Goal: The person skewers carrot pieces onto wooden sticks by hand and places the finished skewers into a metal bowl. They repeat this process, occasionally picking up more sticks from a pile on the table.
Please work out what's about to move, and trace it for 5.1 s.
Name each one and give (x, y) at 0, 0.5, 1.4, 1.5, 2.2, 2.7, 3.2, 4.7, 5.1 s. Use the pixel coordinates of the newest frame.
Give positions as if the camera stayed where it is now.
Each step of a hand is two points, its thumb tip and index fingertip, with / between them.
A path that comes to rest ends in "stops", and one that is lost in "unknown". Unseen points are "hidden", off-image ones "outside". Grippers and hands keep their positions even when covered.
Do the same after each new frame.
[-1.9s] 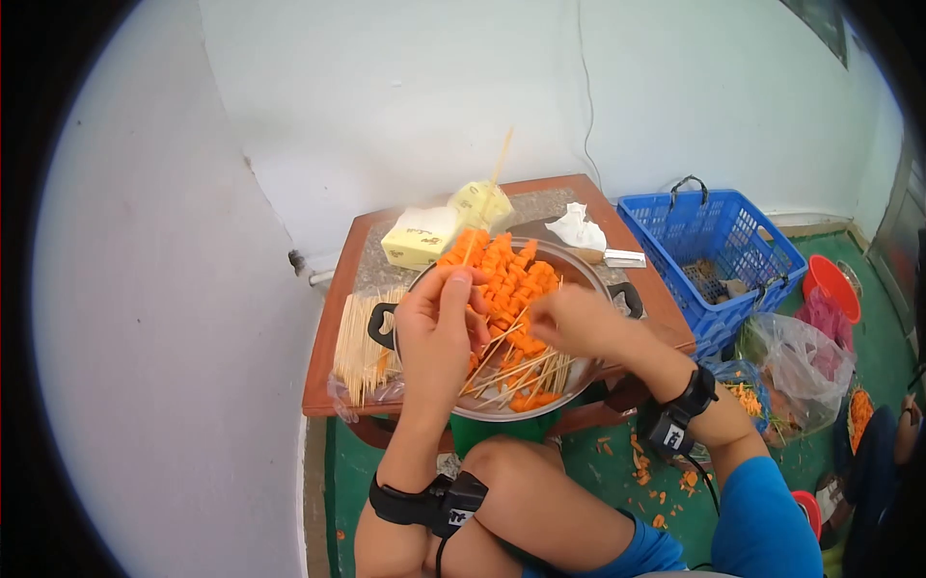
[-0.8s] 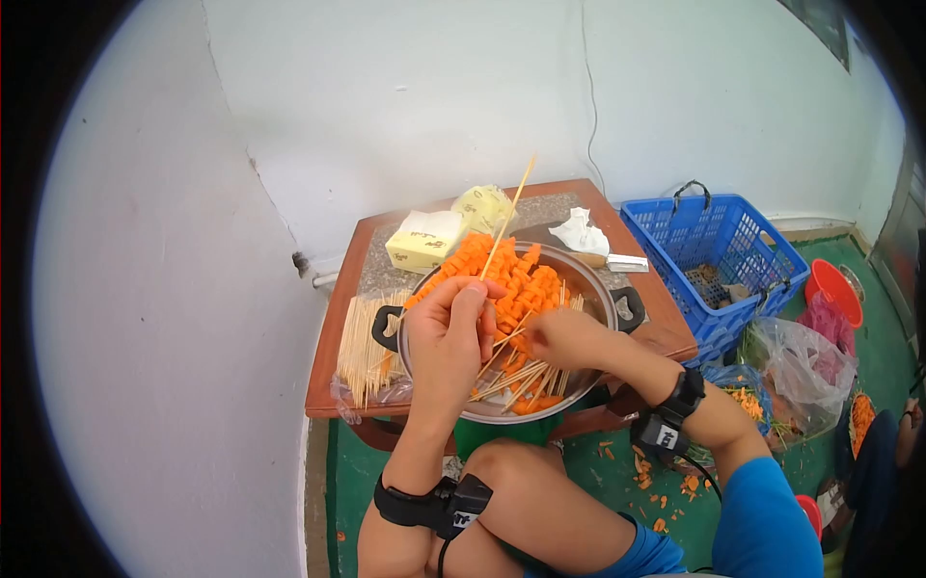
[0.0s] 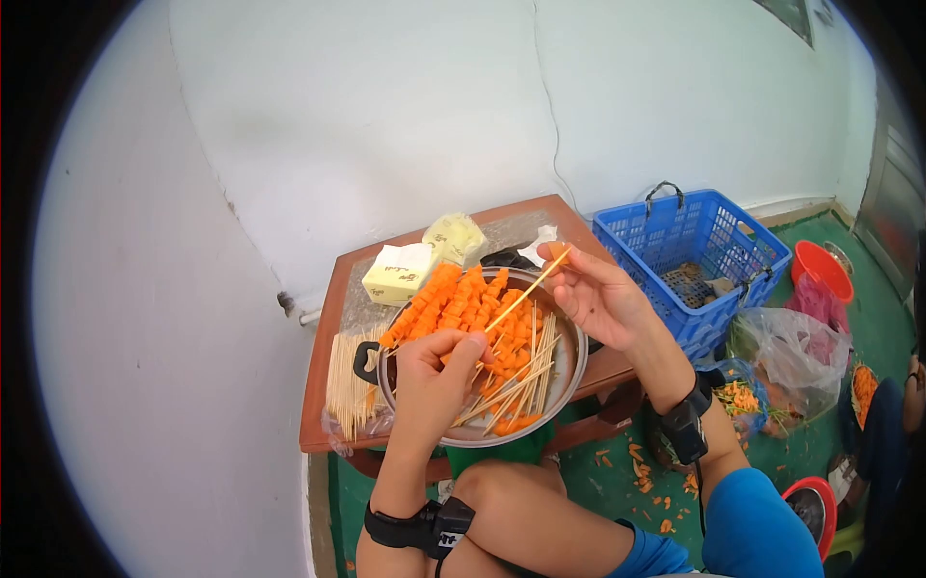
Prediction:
wooden skewer with carrot pieces: (505, 314) (516, 307) (521, 312) (525, 316) (543, 309) (532, 292) (536, 288) (479, 261) (484, 260)
carrot piece: (558, 253) (575, 248) (580, 252) (586, 258) (550, 294) (552, 265) (513, 316) (465, 297) (470, 298)
left hand: (477, 335)/(487, 360) (479, 336)/(487, 363) (482, 338)/(492, 365) (484, 341)/(495, 367) (508, 338)/(523, 350) (479, 340)/(499, 365) (507, 347)/(515, 358) (458, 324)/(481, 330) (462, 322)/(485, 329)
right hand: (574, 243)/(541, 250) (594, 241)/(563, 243) (597, 254)/(573, 247) (598, 258)/(577, 247) (567, 295)/(543, 287) (564, 269)/(546, 266) (523, 320)/(507, 316) (516, 366)/(523, 348) (518, 367)/(523, 351)

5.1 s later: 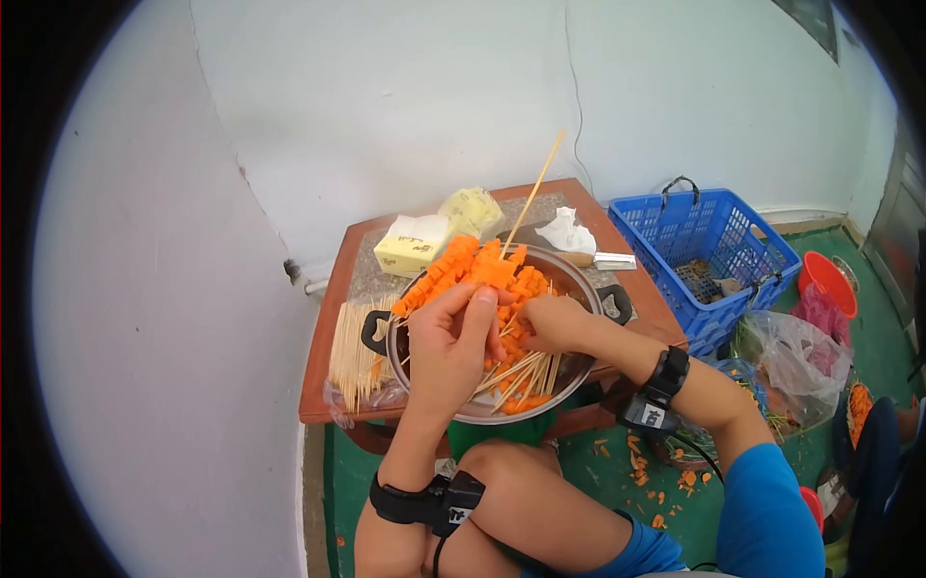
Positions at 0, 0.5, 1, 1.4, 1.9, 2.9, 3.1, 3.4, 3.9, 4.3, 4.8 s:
wooden skewer with carrot pieces: (515, 228) (510, 245) (509, 255) (512, 255) (534, 274) (541, 273) (541, 273) (547, 277) (558, 281) (562, 277) (576, 285)
carrot piece: (498, 266) (491, 276) (483, 281) (479, 286) (495, 300) (496, 300) (496, 301) (503, 303) (516, 306) (521, 301) (541, 314)
carrot piece: hidden (536, 280) (547, 275) (576, 238) (610, 222) (623, 222) (623, 223) (626, 229) (641, 230) (643, 226) (659, 213)
left hand: (489, 290)/(510, 300) (475, 291)/(490, 319) (464, 293)/(469, 329) (454, 295)/(454, 332) (469, 305)/(465, 342) (470, 303)/(463, 341) (470, 305)/(464, 341) (476, 305)/(466, 342) (501, 319)/(507, 332) (507, 319)/(507, 327) (524, 334)/(518, 341)
right hand: (531, 346)/(536, 330) (539, 274)/(527, 273) (555, 269)/(536, 262) (592, 235)/(562, 241) (628, 219)/(598, 219) (643, 221)/(609, 215) (645, 224)/(612, 219) (635, 235)/(615, 223) (657, 230)/(632, 223) (658, 228)/(638, 224) (677, 218)/(653, 209)

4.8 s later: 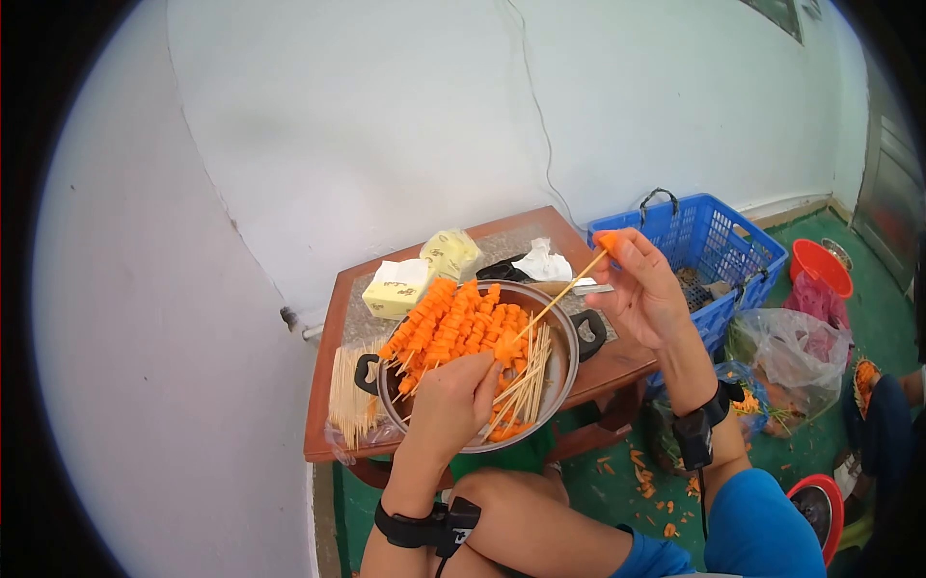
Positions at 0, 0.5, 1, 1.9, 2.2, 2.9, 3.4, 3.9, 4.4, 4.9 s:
wooden skewer with carrot pieces: (538, 318) (547, 323) (539, 323) (519, 356) (499, 352) (505, 364) (509, 359) (531, 319) stops
carrot piece: (508, 348) (511, 355) (504, 350) hidden hidden hidden hidden (484, 347) stops
carrot piece: (608, 241) (623, 248) (617, 251) (587, 281) (574, 291) (566, 308) (523, 339) (550, 303) (561, 305) (532, 322)
left hand: (493, 368)/(490, 375) (498, 372)/(509, 391) (494, 369)/(498, 385) (489, 359)/(499, 358) (488, 364)/(493, 370) (490, 370)/(501, 387) (497, 364)/(511, 374) (457, 346)/(490, 377) (474, 361)/(477, 360) (470, 364)/(473, 360)
right hand: (626, 243)/(602, 238) (641, 246)/(612, 239) (634, 251)/(609, 246) (601, 280)/(581, 278) (587, 294)/(563, 290) (575, 307)/(552, 297) (532, 345)/(515, 335) (555, 309)/(537, 290) (569, 311)/(553, 309) (536, 333)/(520, 319)

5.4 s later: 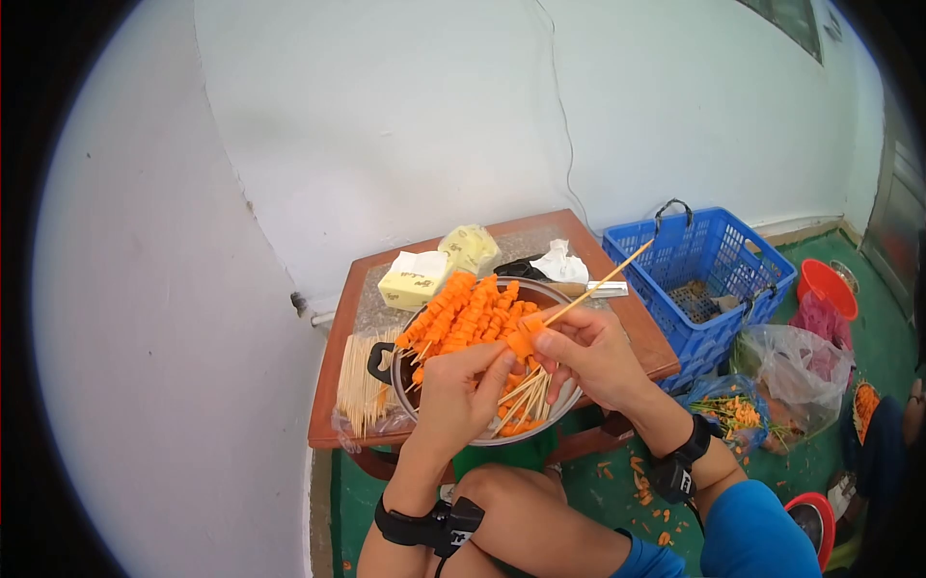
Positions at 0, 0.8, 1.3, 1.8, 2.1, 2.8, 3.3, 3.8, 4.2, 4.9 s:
wooden skewer with carrot pieces: (561, 312) (425, 288) (425, 293) (485, 315) (503, 326) (508, 333) (510, 336) (520, 349) (520, 343) (520, 329)
carrot piece: (534, 329) (421, 314) hidden hidden hidden hidden hidden hidden hidden hidden
carrot piece: hidden hidden hidden (527, 336) (537, 320) (560, 281) (568, 275) (578, 292) (569, 282) (541, 300)
left hand: (509, 357)/(512, 358) (420, 314)/(436, 309) (423, 316)/(443, 319) (475, 331)/(484, 341) (498, 337)/(503, 330) (501, 340)/(505, 346) (504, 342)/(510, 348) (514, 353)/(523, 360) (510, 344)/(517, 347) (491, 330)/(509, 335)
right hand: (540, 336)/(524, 328) (516, 334)/(522, 331) (528, 372)/(539, 362) (536, 319)/(529, 318) (510, 342)/(498, 343) (575, 272)/(546, 274) (581, 269)/(553, 269) (587, 293)/(570, 284) (578, 284)/(556, 276) (543, 307)/(527, 306)

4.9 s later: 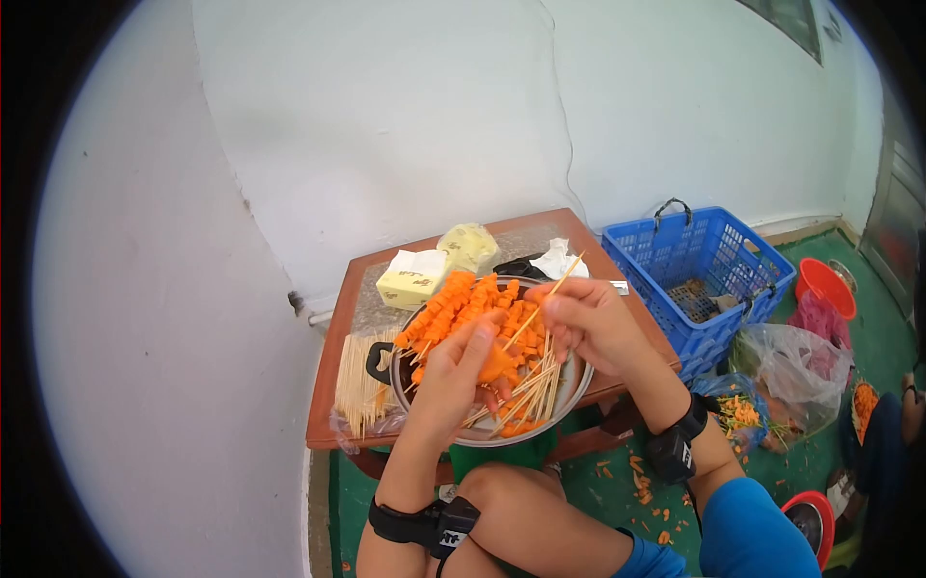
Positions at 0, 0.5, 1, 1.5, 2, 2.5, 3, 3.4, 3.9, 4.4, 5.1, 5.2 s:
wooden skewer with carrot pieces: (522, 328) (532, 309) (520, 313) (527, 308) (462, 307) (463, 308) (498, 328) (508, 334) (510, 339) (509, 340) (503, 333) (492, 328)
carrot piece: (544, 299) (559, 279) (554, 295) (514, 313) hidden hidden hidden hidden hidden hidden hidden hidden
carrot piece: hidden hidden hidden hidden hidden hidden (539, 318) (566, 282) (566, 281) (574, 275) (502, 327) (493, 321)
left hand: (493, 329)/(510, 334) (509, 345)/(504, 335) (497, 335)/(484, 318) (505, 338)/(497, 322) (461, 319)/(471, 316) (460, 323)/(475, 320) (489, 338)/(499, 350) (500, 340)/(503, 358) (503, 344)/(505, 364) (501, 343)/(507, 363) (488, 335)/(507, 352) (479, 324)/(501, 337)
right hand: (546, 306)/(529, 305) (568, 275)/(546, 280) (562, 291)/(536, 293) (524, 300)/(504, 309) (527, 353)/(534, 345) (535, 371)/(538, 358) (544, 313)/(540, 317) (580, 271)/(553, 284) (584, 274)/(551, 278) (580, 275)/(557, 263) (514, 320)/(494, 314) (508, 321)/(486, 315)

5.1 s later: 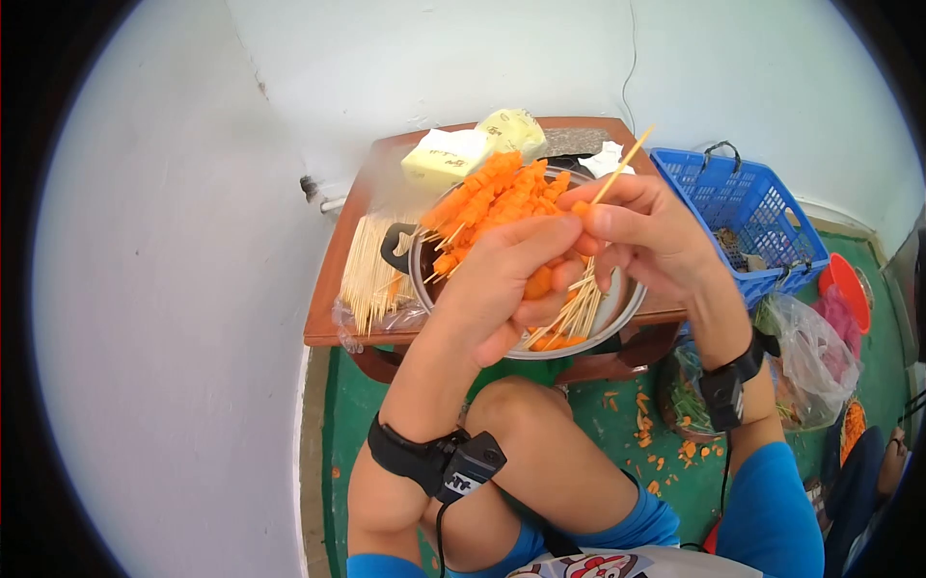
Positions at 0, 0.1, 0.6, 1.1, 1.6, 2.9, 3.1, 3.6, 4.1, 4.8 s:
wooden skewer with carrot pieces: (582, 217) (567, 208) (595, 179) (576, 191) (493, 158) (565, 230) (578, 237) (582, 238) (593, 250) (598, 249)
carrot piece: (582, 210) (570, 199) (620, 157) (566, 198) (494, 203) hidden hidden hidden hidden hidden
carrot piece: hidden hidden hidden hidden hidden (638, 194) (660, 180) (670, 179) (681, 185) (683, 187)
left hand: (564, 216)/(581, 243) (553, 200)/(574, 223) (558, 208)/(550, 202) (559, 203)/(568, 211) (477, 178)/(513, 184) (561, 236)/(564, 239) (574, 241)/(575, 245) (575, 241)/(577, 251) (588, 253)/(588, 266) (590, 251)/(598, 264)
right hand: (601, 201)/(570, 192) (592, 201)/(560, 192) (632, 165)/(602, 157) (590, 189)/(556, 179) (570, 278)/(578, 275) (655, 194)/(627, 187) (676, 181)/(647, 172) (689, 178)/(654, 168) (692, 194)/(664, 171) (694, 196)/(668, 165)

